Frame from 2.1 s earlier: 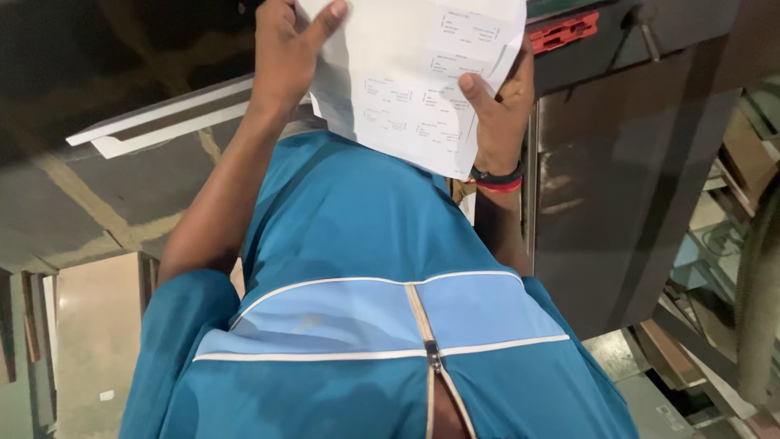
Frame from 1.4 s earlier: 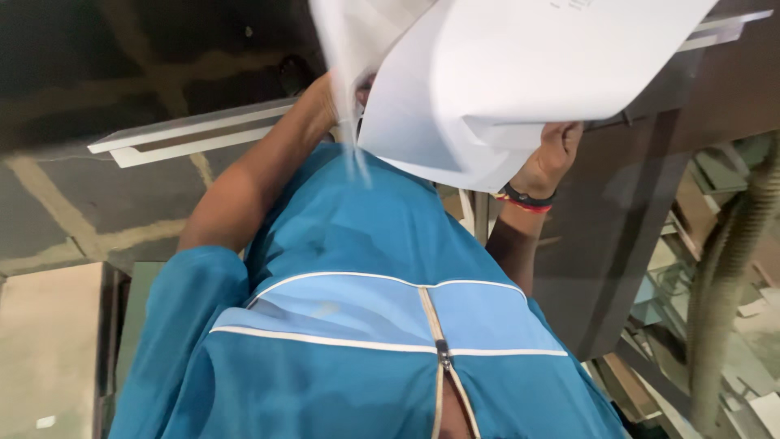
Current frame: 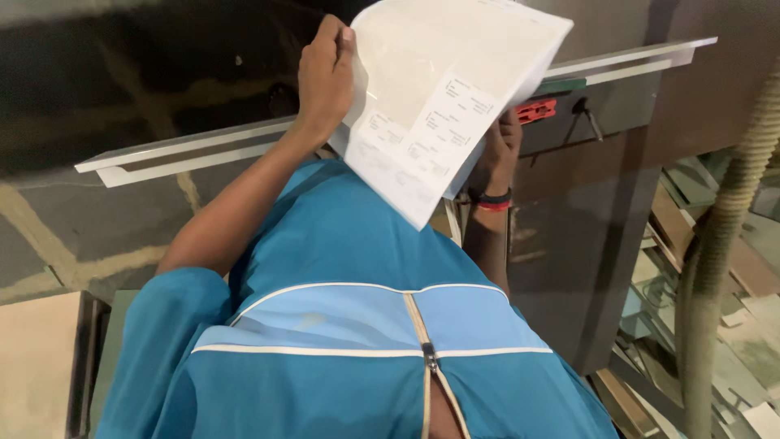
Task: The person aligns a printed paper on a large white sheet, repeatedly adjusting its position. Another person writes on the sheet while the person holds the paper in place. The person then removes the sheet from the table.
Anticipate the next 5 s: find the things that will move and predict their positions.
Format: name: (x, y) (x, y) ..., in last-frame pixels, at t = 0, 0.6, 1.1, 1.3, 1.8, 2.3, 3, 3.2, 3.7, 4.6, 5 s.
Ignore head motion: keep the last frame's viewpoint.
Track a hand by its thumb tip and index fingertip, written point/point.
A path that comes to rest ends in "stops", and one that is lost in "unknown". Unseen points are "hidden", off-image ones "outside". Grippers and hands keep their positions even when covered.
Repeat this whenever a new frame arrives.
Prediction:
printed white paper sheets: (439, 98) (431, 94) (388, 42) (370, 40) (328, 47) (392, 91) (395, 66) (393, 58) (391, 52) (382, 44) (373, 52)
left hand: (347, 31)/(348, 49) (380, 44)/(371, 27) (349, 50)/(352, 27) (331, 75)/(331, 50) (307, 105)/(314, 102) (350, 123)/(378, 113) (352, 104)/(362, 93) (354, 100)/(361, 89) (357, 94)/(361, 82) (347, 87)/(352, 77) (347, 96)/(353, 88)
right hand: (491, 114)/(489, 97) (485, 97)/(483, 77) (455, 79)/(448, 70) (446, 78)/(445, 67) (444, 78)/(441, 74) (468, 79)/(466, 68) (457, 63)/(454, 59) (449, 64)/(450, 58) (451, 58)/(451, 54) (445, 65)/(444, 63) (447, 71)/(449, 62)

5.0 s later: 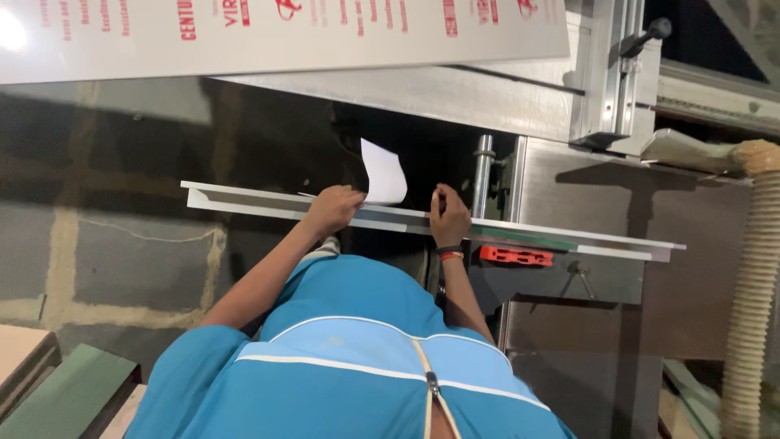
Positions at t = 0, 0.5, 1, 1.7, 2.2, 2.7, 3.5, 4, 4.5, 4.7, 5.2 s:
printed white paper sheets: (383, 174) (389, 174) (380, 201) (400, 206) (424, 235) (470, 301) (430, 324) (449, 332) (440, 200) (420, 184) (419, 179)
large white board with red lettering: (286, 34) (286, 34) (286, 34) (286, 34) (301, 90) (312, 133) (321, 124) (315, 122) (286, 120) stops
left hand: (359, 203)/(364, 198) (345, 210)/(348, 204) (276, 191)/(281, 186) (148, 143)/(144, 142) unknown
right hand: (437, 192)/(439, 186) (425, 219)/(429, 199) (415, 211)/(413, 203) (430, 216)/(436, 210) (457, 263)/(458, 254) (482, 340)/(477, 333) (454, 352)/(451, 346) (473, 361)/(467, 358) (483, 230)/(479, 218) (447, 218)/(466, 197) (446, 212)/(488, 187)

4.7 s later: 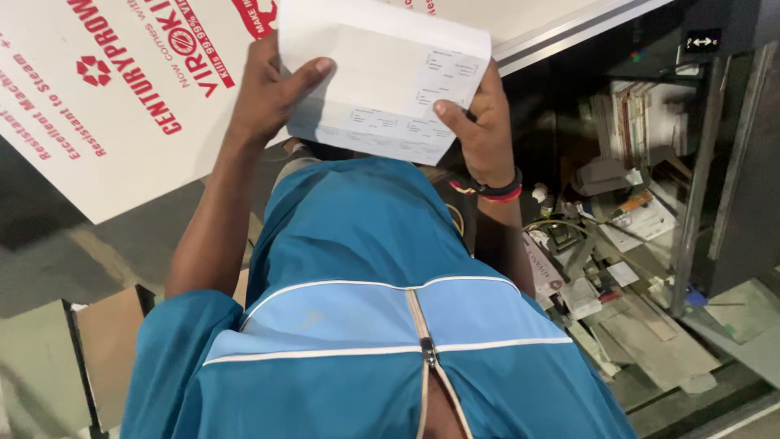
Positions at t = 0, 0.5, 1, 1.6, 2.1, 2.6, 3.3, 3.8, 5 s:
printed white paper sheets: (380, 76) (372, 74) (366, 83) (360, 82) (355, 83) (357, 83) (354, 87) (353, 82) (348, 77)
left hand: (328, 65)/(327, 35) (316, 68)/(309, 36) (313, 60)/(306, 27) (307, 55)/(293, 14) (298, 45)/(286, 18) (296, 43)/(281, 10) (289, 40)/(292, 31) (291, 36)/(291, 25) (283, 34)/(284, 24)
right hand: (438, 104)/(454, 52) (429, 102)/(478, 22) (424, 110)/(463, 30) (423, 108)/(469, 20) (416, 123)/(443, 43) (417, 125)/(445, 43) (415, 122)/(433, 45) (435, 97)/(444, 39) (423, 89)/(438, 21)

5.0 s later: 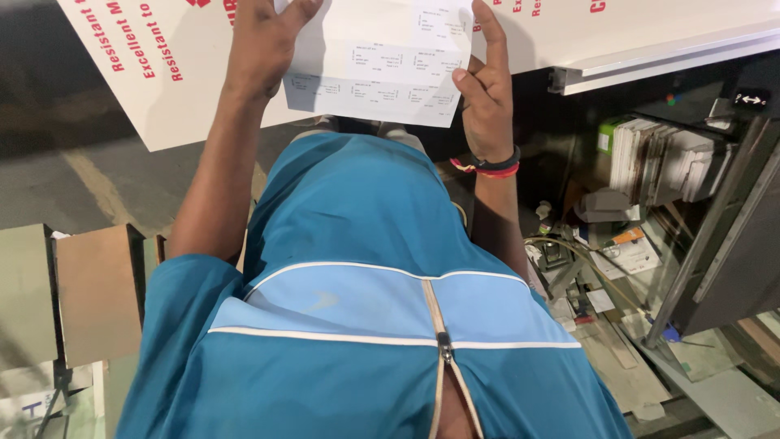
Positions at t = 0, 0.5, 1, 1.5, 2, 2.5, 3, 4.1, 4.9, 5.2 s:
printed white paper sheets: (378, 51) (361, 45) (357, 49) (354, 47) (354, 43) (356, 36) (360, 44) (361, 32) stops
left hand: outside (325, 13)/outside (370, 76)/(369, 27) (376, 116)/(391, 49) (379, 115)/(393, 58) (386, 115)/(389, 57) (387, 66)/(393, 31) (383, 81)/(374, 25) (380, 119)/(387, 86) (370, 106)/(380, 99)
right hand: (454, 74)/(480, 3) (412, 45)/(443, 1) (408, 49)/(432, 18) (412, 44)/(435, 17) (413, 42)/(436, 16) (413, 40)/(436, 18) (410, 35)/(417, 27) (413, 37)/(410, 30) stops

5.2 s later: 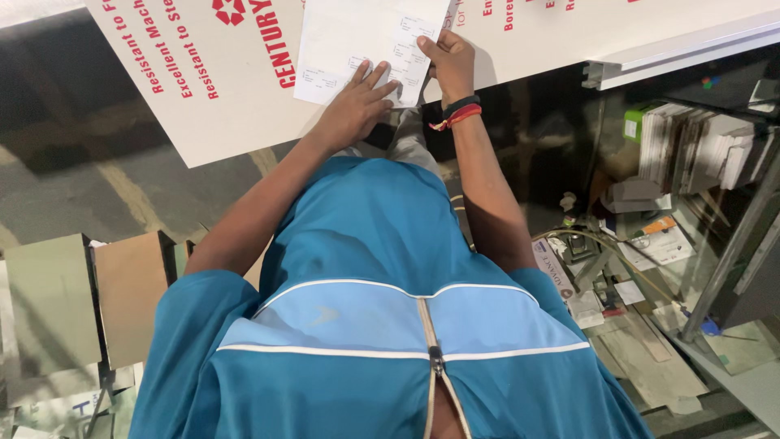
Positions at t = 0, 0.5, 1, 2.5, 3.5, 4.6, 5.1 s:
printed white paper sheets: (368, 46) (369, 45) (369, 46) (365, 67) (373, 64) (370, 56) (373, 52)
left hand: (379, 114)/(388, 106) (385, 108)/(386, 108) (385, 107)/(386, 107) (386, 116)/(380, 107) (384, 116)/(373, 79) (384, 97)/(382, 97) (389, 105)/(379, 99)
right hand: (422, 39)/(420, 38) (422, 40)/(419, 38) (420, 40)/(420, 38) (428, 37)/(429, 33) (433, 32)/(434, 30) (431, 31)/(431, 27) (431, 29)/(429, 24)

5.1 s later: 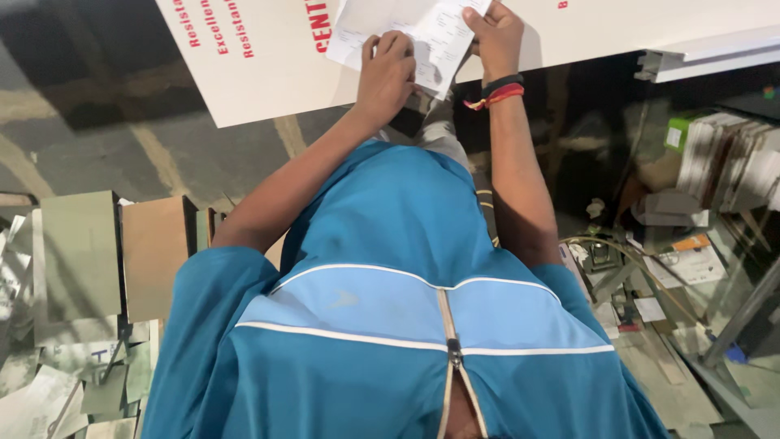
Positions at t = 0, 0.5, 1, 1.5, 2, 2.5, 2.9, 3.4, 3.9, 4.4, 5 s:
printed white paper sheets: (406, 32) (407, 38) (406, 50) (409, 50) (407, 45) (406, 42) (410, 34) (411, 41) (432, 45) (432, 49) (432, 55)
left hand: (418, 89)/(408, 82) (408, 95)/(401, 69) (371, 82)/(357, 54) (407, 91)/(365, 41) (404, 87)/(394, 58) (401, 84)/(395, 60) (404, 70)/(405, 59) outside outside (213, 0)/(214, 18) (211, 4)/(213, 18)
right hand: (468, 11)/(466, 7) (472, 13)/(470, 10) (471, 17)/(473, 13) (475, 19)/(474, 20) (473, 13)/(478, 11) (468, 11)/(470, 7) (479, 4)/(472, 16) (469, 13)/(468, 4) (489, 28)/(492, 22) (489, 28)/(492, 19) (488, 30)/(490, 24)

